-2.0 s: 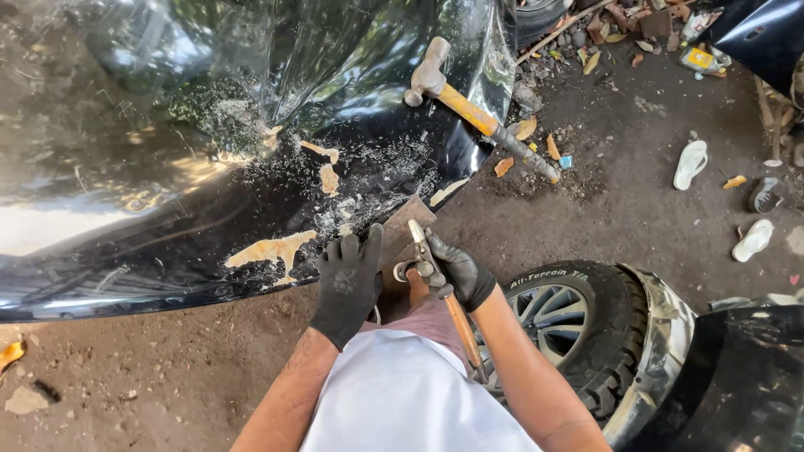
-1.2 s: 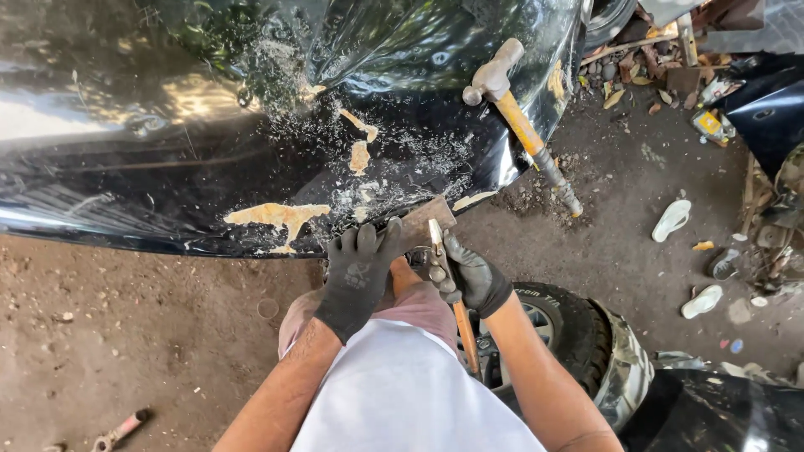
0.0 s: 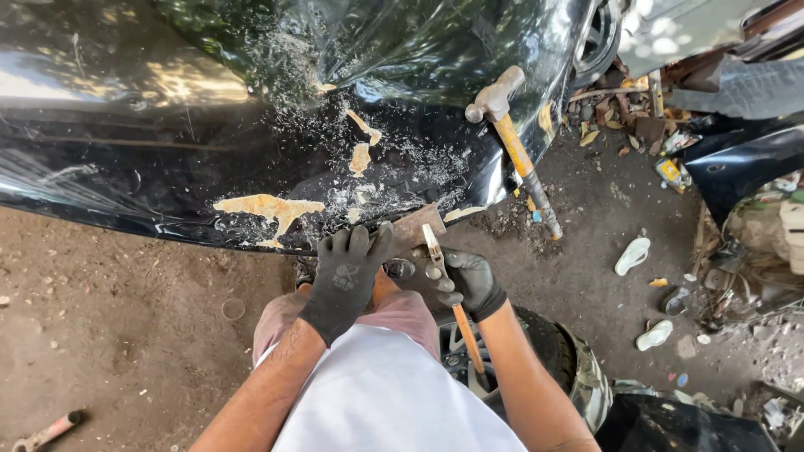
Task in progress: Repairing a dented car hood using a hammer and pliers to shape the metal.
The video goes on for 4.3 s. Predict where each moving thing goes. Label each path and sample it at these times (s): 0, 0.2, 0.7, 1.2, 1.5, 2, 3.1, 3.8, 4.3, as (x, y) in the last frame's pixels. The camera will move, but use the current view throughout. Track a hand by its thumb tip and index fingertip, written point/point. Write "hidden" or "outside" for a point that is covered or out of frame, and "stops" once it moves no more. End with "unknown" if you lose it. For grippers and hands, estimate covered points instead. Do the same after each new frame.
metal pliers with an orange handle: (448, 289) (447, 289) (450, 288) (452, 288) (448, 289) (438, 286) (439, 282) (435, 282) (426, 283)
rusty flat rectangular metal plate: (393, 237) (392, 238) (396, 239) (396, 238) (395, 239) (381, 240) (373, 243) (370, 241) (364, 245)
left hand: (368, 265)/(384, 224) (369, 263)/(386, 223) (371, 265)/(387, 224) (372, 264)/(387, 224) (373, 260)/(386, 225) (350, 263)/(331, 236) (338, 268)/(361, 265) (343, 261)/(350, 272) (339, 265)/(344, 274)
right hand: (455, 256)/(421, 253) (452, 255)/(427, 253) (448, 252)/(421, 257) (450, 259)/(421, 256) (449, 258)/(418, 254) (442, 253)/(409, 247) (439, 247)/(415, 249) (435, 249)/(408, 253) (427, 253)/(399, 254)

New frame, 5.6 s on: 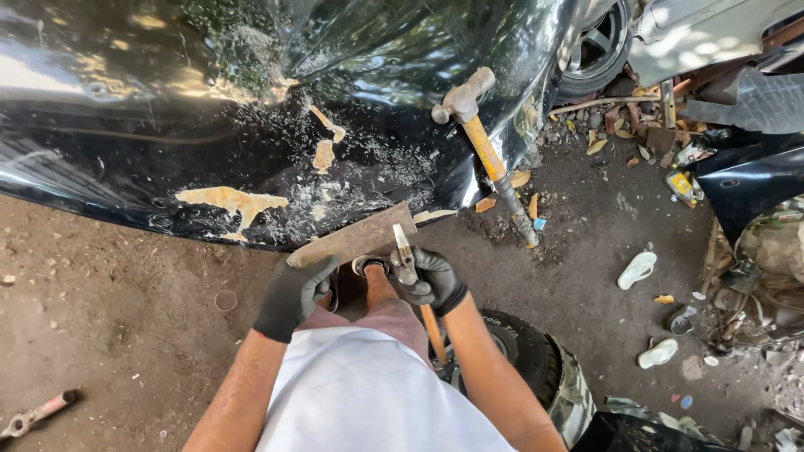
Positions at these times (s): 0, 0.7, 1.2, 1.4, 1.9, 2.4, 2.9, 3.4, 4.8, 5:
left hand: (328, 270)/(340, 260) (331, 273)/(345, 265) (331, 272)/(347, 259) (330, 254)/(334, 261) (326, 266)/(331, 269) (326, 266)/(331, 273) (323, 256)/(331, 265) (312, 245)/(324, 250) (316, 248)/(336, 262) (318, 252)/(336, 263)
right hand: (422, 252)/(404, 261) (417, 253)/(398, 263) (421, 251)/(408, 269) (419, 252)/(407, 270) (415, 259)/(397, 265) (416, 256)/(400, 268) (417, 250)/(400, 267) (393, 278)/(381, 258) (406, 290)/(408, 284) (403, 289)/(405, 285)

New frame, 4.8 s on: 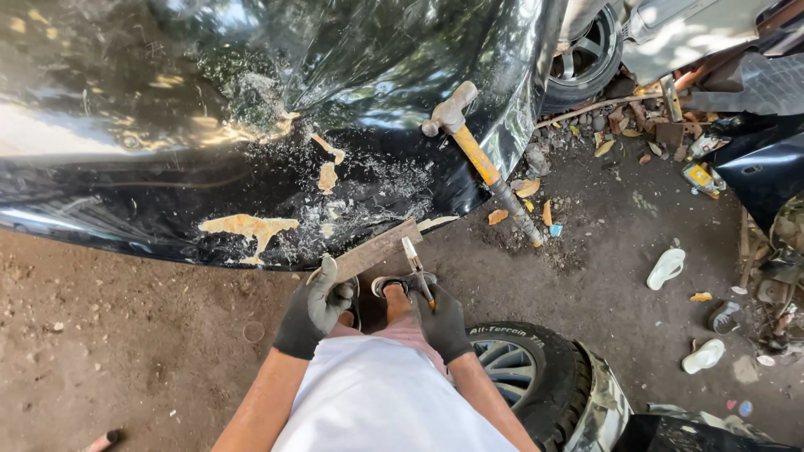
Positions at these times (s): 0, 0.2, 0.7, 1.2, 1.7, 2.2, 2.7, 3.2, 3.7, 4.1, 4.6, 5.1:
metal pliers with an orange handle: (422, 281) (421, 281) (412, 290) (399, 275) (399, 274) (396, 277) (409, 284) (401, 274) (399, 280) (448, 275) (413, 211) (454, 283)
rusty flat rectangular metal plate: (366, 254) (366, 254) (361, 253) (361, 242) (363, 239) (360, 246) (368, 246) (361, 238) (362, 231) (360, 228) (359, 233) (396, 282)
left hand: (325, 258)/(346, 270) (327, 261)/(345, 271) (329, 262)/(335, 268) (319, 247)/(339, 253) (322, 248)/(328, 249) (321, 258)/(328, 258) (367, 258)/(385, 254) (343, 232)/(362, 220) (346, 239)/(363, 241) (340, 243)/(366, 241) (342, 247)/(363, 245) (387, 286)/(398, 285)
right hand: (416, 293)/(417, 288) (413, 292)/(414, 288) (417, 316)/(424, 310) (396, 300)/(400, 300) (395, 292)/(394, 289) (394, 296)/(395, 296) (401, 306)/(401, 306) (396, 294)/(394, 288) (401, 301)/(411, 304) (438, 303)/(434, 310) (406, 226)/(417, 201) (434, 297)/(441, 296)

